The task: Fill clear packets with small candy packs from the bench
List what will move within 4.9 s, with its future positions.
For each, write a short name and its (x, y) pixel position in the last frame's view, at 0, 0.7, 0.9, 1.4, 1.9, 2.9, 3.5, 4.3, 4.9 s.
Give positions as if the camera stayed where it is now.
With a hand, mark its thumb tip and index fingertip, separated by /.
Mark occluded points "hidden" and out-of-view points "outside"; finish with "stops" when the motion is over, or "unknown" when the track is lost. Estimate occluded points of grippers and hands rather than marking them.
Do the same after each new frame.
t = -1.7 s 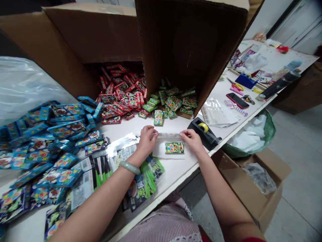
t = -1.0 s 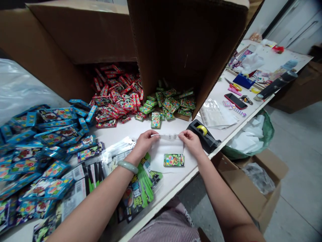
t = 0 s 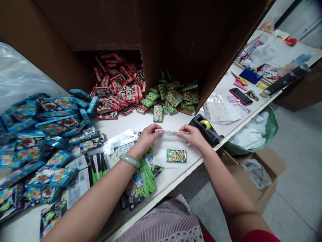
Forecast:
clear packet with black and green print: (135, 171) (135, 171) (135, 171) (135, 171) (135, 171) (129, 183) (109, 193) (61, 203) (63, 219)
left hand: (164, 133)/(161, 132) (166, 134)/(163, 133) (165, 134)/(163, 133) (164, 131)/(160, 134) (163, 132)/(159, 131) (119, 181)/(109, 170) (90, 183)/(92, 169) (63, 213)/(64, 188) (47, 208)/(65, 187)
right hand: (177, 134)/(180, 134) (174, 136)/(175, 132) (171, 135)/(174, 136) (172, 133)/(174, 136) (176, 133)/(179, 135) (134, 158)/(134, 145) (123, 160)/(119, 148) (71, 196)/(79, 190) (80, 203)/(96, 186)

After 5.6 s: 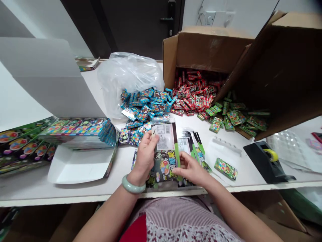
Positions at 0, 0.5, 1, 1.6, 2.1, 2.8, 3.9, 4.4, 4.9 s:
clear packet with black and green print: (164, 155) (172, 159) (174, 170) (173, 180) (172, 181) (170, 183) hidden hidden (178, 175)
left hand: (161, 135)/(160, 131) (167, 143)/(165, 138) (166, 146)/(167, 143) (164, 155)/(164, 151) (166, 154)/(165, 154) (164, 158)/(166, 161) unknown
right hand: (172, 169)/(175, 163) (178, 159)/(180, 149) (178, 165)/(179, 159) (185, 157)/(185, 153) (181, 157)/(184, 157) (182, 162)/(181, 162) (236, 145)/(233, 144) (236, 148)/(234, 147) (245, 141)/(245, 143)

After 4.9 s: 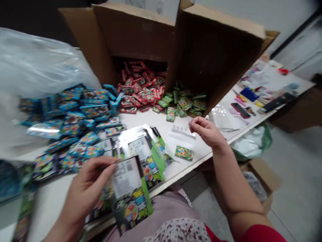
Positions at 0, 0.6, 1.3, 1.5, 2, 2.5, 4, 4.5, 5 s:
clear packet with black and green print: (130, 193) (119, 204) (117, 192) (103, 165) (136, 171) (107, 173) (103, 169) (101, 167) (98, 173)
green candy pack: (171, 114) (171, 114) (171, 114) (171, 114) (164, 116) (143, 141) hidden hidden hidden
red candy pack: hidden hidden hidden hidden hidden hidden hidden (145, 103) (150, 116)
left hand: (116, 166)/(115, 165) (113, 170)/(114, 168) (99, 161)/(98, 160) (65, 159)/(64, 159) (123, 184)/(121, 158) (112, 189)/(102, 157) (109, 180)/(93, 154) (104, 179)/(88, 154) (103, 183)/(86, 157)
right hand: (189, 128)/(191, 129) (116, 165)/(121, 163) (142, 141)/(141, 141) (169, 113)/(170, 109) (168, 114)/(168, 109) (146, 147)/(146, 131) (147, 109)/(147, 106) (148, 108)/(148, 106) (149, 112)/(147, 115)

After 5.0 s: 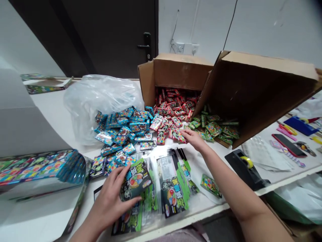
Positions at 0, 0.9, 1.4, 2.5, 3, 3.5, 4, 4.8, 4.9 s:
clear packet with black and green print: (136, 181) (147, 188) (140, 187) (130, 182) (133, 187) (133, 187) (133, 188) (136, 188) (135, 191)
purple candy pack: (147, 145) (147, 145) (147, 145) (153, 152) (152, 174) (150, 168) (152, 177) hidden hidden
left hand: (137, 192)/(131, 164) (148, 205)/(144, 170) (142, 205)/(134, 171) (133, 195)/(121, 169) (138, 203)/(126, 172) (138, 204)/(125, 172) (139, 206)/(126, 173) (140, 207)/(128, 173) (139, 212)/(127, 176)
right hand: (180, 132)/(177, 134) (174, 191)/(156, 175) (155, 171)/(148, 163) (155, 156)/(158, 138) (157, 175)/(155, 162) (154, 169)/(155, 154) (155, 176)/(155, 162) (148, 180)/(147, 177) (146, 178)/(145, 186)

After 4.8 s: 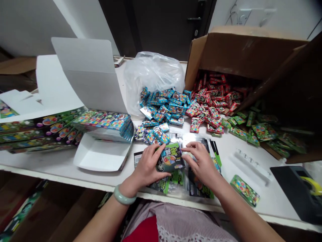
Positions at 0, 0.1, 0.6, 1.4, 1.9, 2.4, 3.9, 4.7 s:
clear packet with black and green print: (170, 159) (169, 160) (149, 164) (164, 158) (168, 157) (179, 161) (190, 180) (191, 184)
blue candy pack: (164, 128) (164, 128) (162, 131) (195, 149) (198, 148) hidden hidden hidden
left hand: (170, 174)/(166, 144) (169, 177)/(164, 146) (152, 179)/(144, 149) (165, 172)/(161, 144) (167, 170)/(167, 143) (177, 178)/(176, 147) (180, 171)/(181, 152) (183, 157)/(183, 154)
right hand: (182, 155)/(181, 153) (181, 153)/(179, 159) (160, 136)/(164, 135) (203, 150)/(196, 149) (195, 158)/(196, 142) (196, 174)/(187, 154) (206, 163)/(209, 156) (203, 161)/(203, 159)

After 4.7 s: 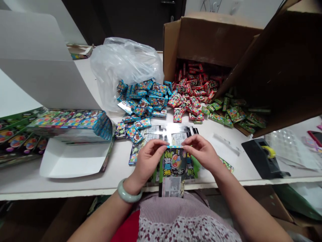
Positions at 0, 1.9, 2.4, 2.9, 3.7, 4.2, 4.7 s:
clear packet with black and green print: (174, 170) hidden hidden hidden (172, 171) (156, 162) (77, 128)
right hand: (184, 148)/(184, 145) (241, 147)/(237, 146) (237, 148)/(235, 147) (237, 146)/(236, 148) (171, 145)/(175, 147) (174, 143)/(173, 144) (174, 142)/(174, 143)

